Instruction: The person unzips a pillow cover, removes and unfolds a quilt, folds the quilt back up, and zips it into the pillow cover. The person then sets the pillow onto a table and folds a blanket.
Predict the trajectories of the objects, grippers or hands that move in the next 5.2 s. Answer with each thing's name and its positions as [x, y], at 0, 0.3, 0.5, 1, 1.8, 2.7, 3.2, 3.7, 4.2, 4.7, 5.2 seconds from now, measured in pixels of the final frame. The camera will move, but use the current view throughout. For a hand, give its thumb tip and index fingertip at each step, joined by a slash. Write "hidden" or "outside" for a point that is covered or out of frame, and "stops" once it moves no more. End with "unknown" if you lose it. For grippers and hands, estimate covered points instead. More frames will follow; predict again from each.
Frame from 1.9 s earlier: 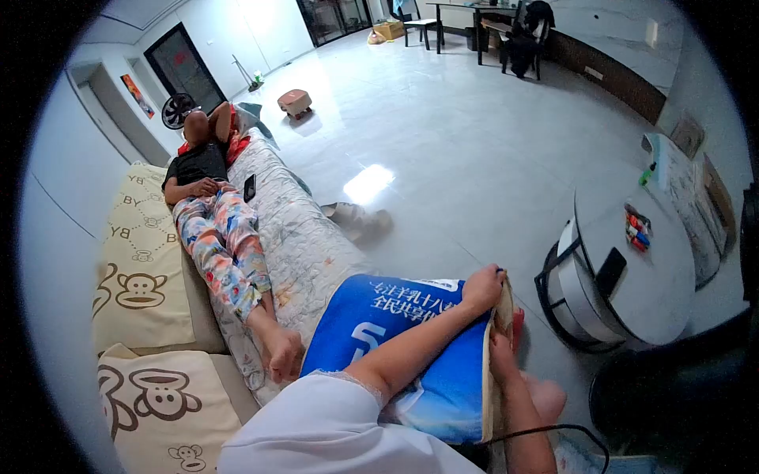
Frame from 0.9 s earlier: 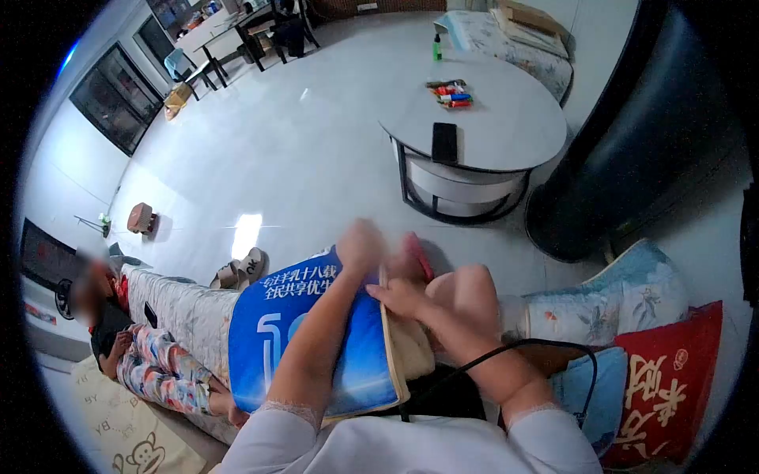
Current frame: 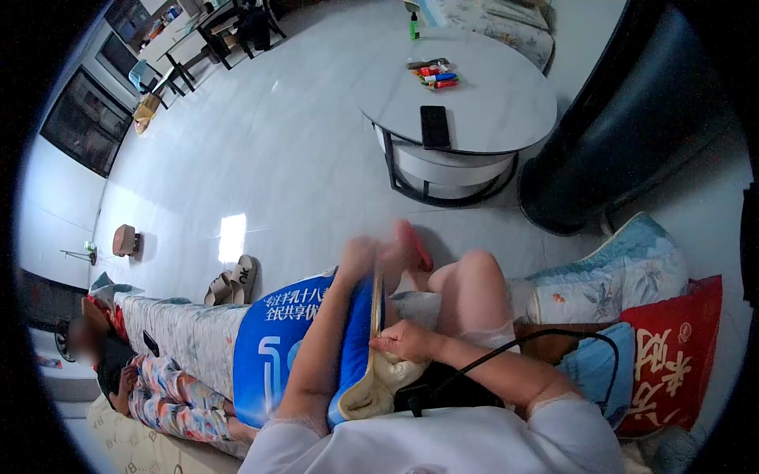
blue zippered quilt pillow: [326, 350] [327, 348] [329, 349] [329, 349] [328, 347] [329, 350] [331, 343] [327, 342] [313, 328] [309, 330] [317, 330]
left hand: [379, 242]/[375, 247] [378, 241]/[373, 243] [377, 239]/[374, 242] [373, 238]/[372, 243] [377, 246]/[376, 248] [362, 228]/[360, 233] [345, 217]/[343, 223] [358, 350]/[353, 309] [359, 356]/[341, 335] [331, 371]/[323, 355] [361, 357]/[350, 357]
right hand: [369, 345]/[394, 349] [388, 317]/[403, 324] [388, 256]/[389, 258] [376, 262]/[382, 258] [385, 250]/[385, 243] [402, 333]/[399, 328] [396, 328]/[400, 319] [405, 363]/[397, 342] [361, 352]/[365, 340] [384, 356]/[373, 348] [390, 356]/[391, 368]

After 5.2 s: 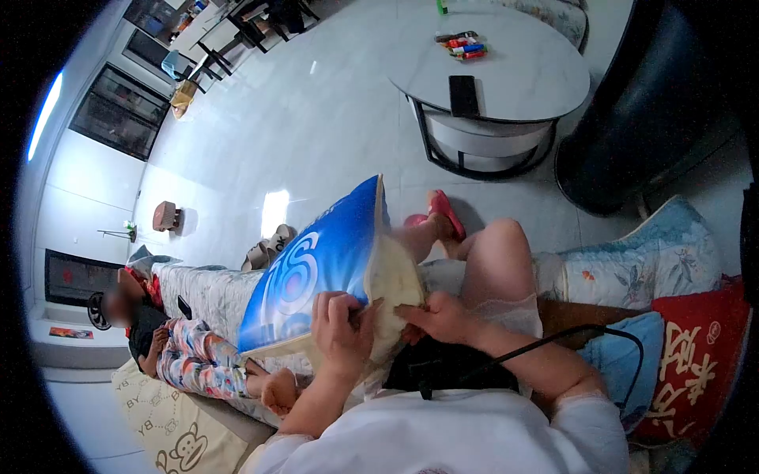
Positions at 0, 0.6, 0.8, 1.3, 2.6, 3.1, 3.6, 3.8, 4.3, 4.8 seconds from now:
blue zippered quilt pillow: [326, 275] [326, 275] [323, 275] [327, 271] [329, 272] [335, 286] [344, 274] [342, 270] [340, 274] [340, 278]
left hand: [366, 305]/[353, 303] [390, 302]/[373, 312] [388, 312]/[371, 320] [389, 330]/[377, 319] [383, 332]/[379, 323] [332, 206]/[336, 199] [404, 231]/[412, 224] [417, 235]/[427, 217] [411, 238]/[415, 221] [402, 225]/[406, 221]
right hand: [397, 308]/[399, 324] [386, 308]/[389, 278] [383, 334]/[375, 313] [394, 342]/[397, 340] [405, 268]/[419, 282] [389, 321]/[394, 327] [413, 313]/[426, 318] [412, 318]/[425, 319] [426, 259]/[426, 257] [409, 250]/[408, 234]

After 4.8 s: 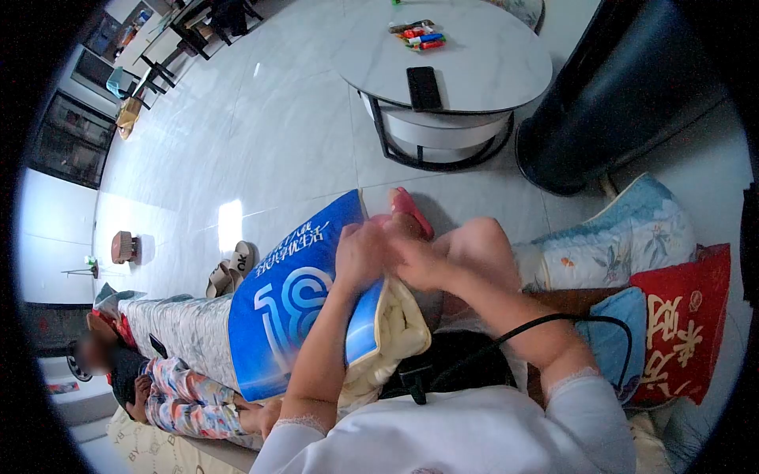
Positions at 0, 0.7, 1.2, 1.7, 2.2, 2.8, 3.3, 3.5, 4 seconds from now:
blue zippered quilt pillow: [320, 306] [321, 307] [321, 313] [324, 320] [322, 329] [448, 330] [422, 289] [414, 289] [326, 370]
left hand: [380, 241]/[383, 236] [389, 237]/[389, 230] [371, 221]/[371, 220] [357, 369]/[344, 348] [319, 315]/[304, 332] [392, 333]/[410, 332] [320, 314]/[327, 308] [293, 286]/[261, 261] [276, 353]/[174, 288]
right hand: [388, 264]/[384, 246] [407, 285]/[404, 282] [427, 318]/[429, 314] [423, 350]/[430, 333] [372, 284]/[374, 274] [316, 287]/[336, 267] [376, 273]/[364, 237] [382, 275]/[366, 250] [347, 328]/[351, 283]

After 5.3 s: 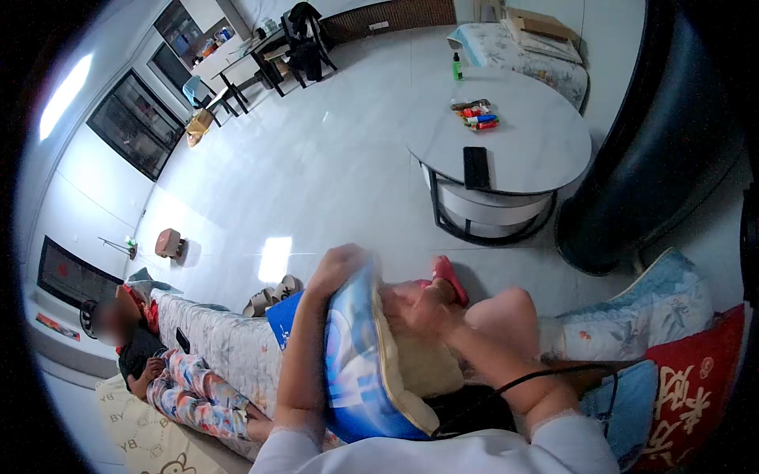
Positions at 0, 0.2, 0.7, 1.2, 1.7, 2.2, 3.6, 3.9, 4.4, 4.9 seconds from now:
left hand: [366, 256]/[365, 258] [373, 261]/[374, 262] [376, 257]/[375, 262] [363, 247]/[366, 247] [373, 266]/[375, 256] [364, 256]/[363, 254] [371, 254]/[375, 256] stops
right hand: [384, 306]/[374, 292] [393, 252]/[386, 240] [403, 257]/[401, 255] [386, 260]/[389, 253] [379, 288]/[385, 275] [383, 313]/[378, 284] [391, 260]/[388, 254] [396, 265]/[394, 261] [387, 270]/[392, 265] [387, 263]/[387, 251]

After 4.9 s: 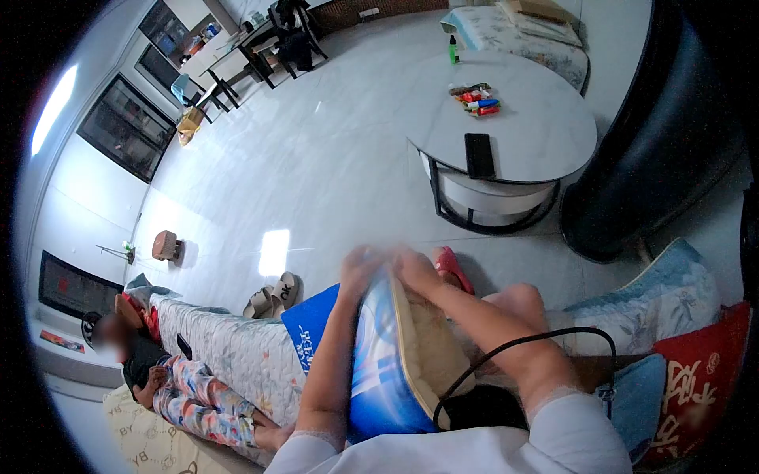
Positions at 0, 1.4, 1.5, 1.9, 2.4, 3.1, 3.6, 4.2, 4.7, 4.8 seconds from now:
blue zippered quilt pillow: [379, 358] [380, 356] [380, 356] [379, 356] [384, 355] [381, 363] [366, 358] [366, 354] stops
left hand: [382, 254]/[379, 253] [367, 248]/[370, 247] [367, 248]/[369, 247] [361, 249]/[363, 247] [393, 329]/[374, 336] [381, 350]/[375, 352] [395, 367]/[388, 364] [405, 370]/[396, 367] [413, 372]/[404, 368] [415, 375]/[407, 373]
right hand: [390, 264]/[389, 250] [401, 302]/[400, 286] [391, 313]/[388, 303] [403, 309]/[402, 296] [424, 321]/[425, 324] [396, 369]/[405, 370] [394, 383]/[395, 378] [409, 385]/[406, 382] [419, 350]/[417, 354] [413, 349]/[414, 351]

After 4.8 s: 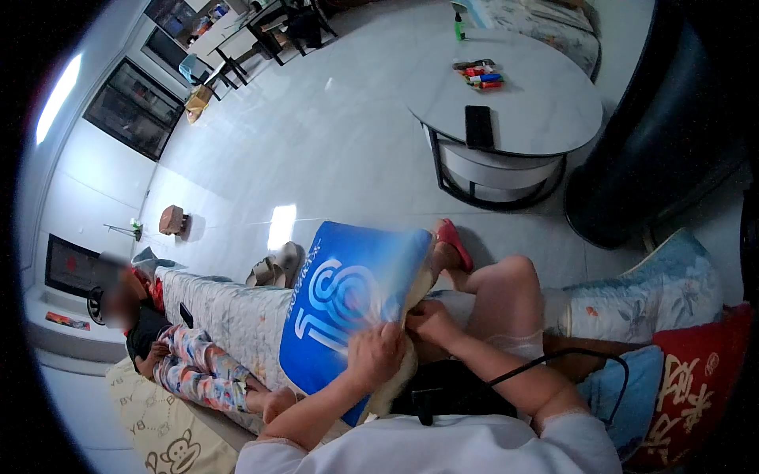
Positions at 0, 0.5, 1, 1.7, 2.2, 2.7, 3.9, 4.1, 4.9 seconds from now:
blue zippered quilt pillow: [353, 310] [354, 307] [356, 308] [352, 309] [347, 309] [347, 315] [401, 284] [427, 270] [419, 369]
left hand: [398, 337]/[390, 334] [408, 337]/[397, 337] [408, 335]/[397, 335] [410, 337]/[400, 331] [397, 325]/[388, 321] [396, 328]/[386, 317] [402, 293]/[400, 300] [421, 278]/[415, 292] [444, 383]/[414, 373]
right hand: [399, 312]/[402, 314] [408, 318]/[412, 317] [410, 314]/[410, 312] [410, 321]/[411, 318] [431, 312]/[435, 320] [419, 319]/[429, 322] [402, 263]/[417, 268] [429, 257]/[441, 261] [445, 400]/[425, 388]

